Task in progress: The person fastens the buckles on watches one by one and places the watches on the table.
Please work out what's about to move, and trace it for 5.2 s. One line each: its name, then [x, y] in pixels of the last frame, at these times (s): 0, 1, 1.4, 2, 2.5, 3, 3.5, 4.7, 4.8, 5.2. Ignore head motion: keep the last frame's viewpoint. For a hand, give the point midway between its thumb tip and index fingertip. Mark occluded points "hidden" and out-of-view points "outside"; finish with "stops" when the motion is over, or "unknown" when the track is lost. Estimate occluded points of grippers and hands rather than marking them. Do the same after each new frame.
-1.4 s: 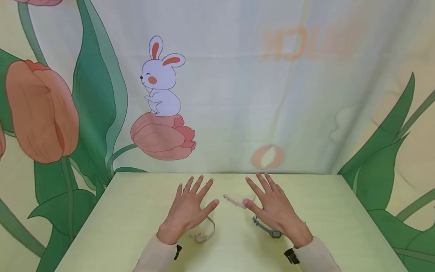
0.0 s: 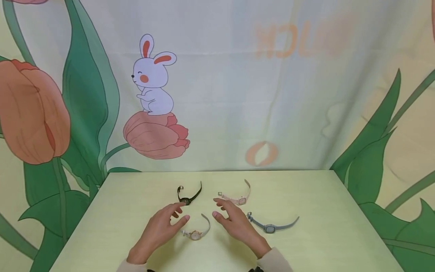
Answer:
white watch with rose-gold case: [196, 235] [196, 235] [195, 235] [195, 235] [198, 232] [199, 224] [200, 221] [208, 215] [209, 215] [213, 210]
left hand: [187, 202] [182, 218] [183, 219] [181, 221] [183, 220] [185, 209] [186, 202] [195, 191] [195, 190] [201, 188]
right hand: [209, 198] [202, 216] [203, 218] [203, 221] [206, 218] [207, 212] [207, 205] [217, 193] [217, 193] [221, 189]

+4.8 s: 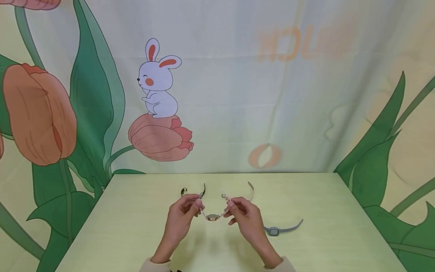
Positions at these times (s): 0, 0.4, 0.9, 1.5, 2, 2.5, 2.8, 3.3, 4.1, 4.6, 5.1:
white watch with rose-gold case: [213, 217] [217, 213] [224, 209] [227, 206] [226, 209] stops
left hand: [199, 192] [205, 190] [210, 187] [215, 186] [219, 189] [221, 190] [220, 189] [218, 188] [220, 190] stops
right hand: [221, 195] [224, 192] [229, 188] [230, 189] [227, 191] [225, 192] [224, 194] stops

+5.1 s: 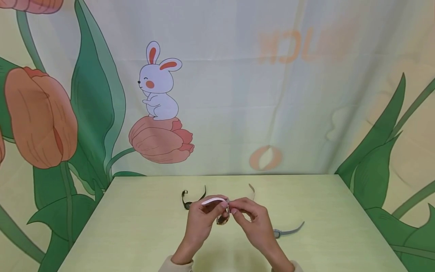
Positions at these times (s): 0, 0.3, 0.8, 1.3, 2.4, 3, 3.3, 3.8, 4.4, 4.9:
white watch with rose-gold case: [224, 212] [226, 211] [228, 211] [229, 210] [230, 207] [229, 206] [229, 207] [229, 205] [224, 209] [226, 210]

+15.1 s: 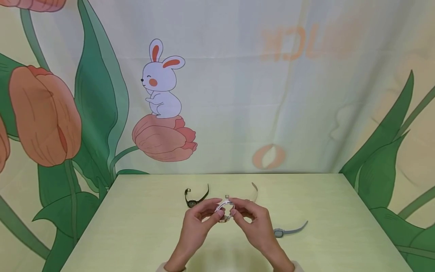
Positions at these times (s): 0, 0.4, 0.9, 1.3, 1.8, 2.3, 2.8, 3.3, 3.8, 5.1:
white watch with rose-gold case: [225, 211] [221, 213] [211, 212] [205, 212] [204, 217] [203, 224] [202, 227] stops
left hand: [218, 198] [215, 199] [204, 201] [198, 201] [197, 205] [197, 212] [196, 215] [196, 214] [192, 211] [183, 192]
right hand: [224, 198] [221, 198] [211, 199] [206, 198] [205, 202] [204, 209] [204, 212] [204, 212] [208, 209] [199, 191]

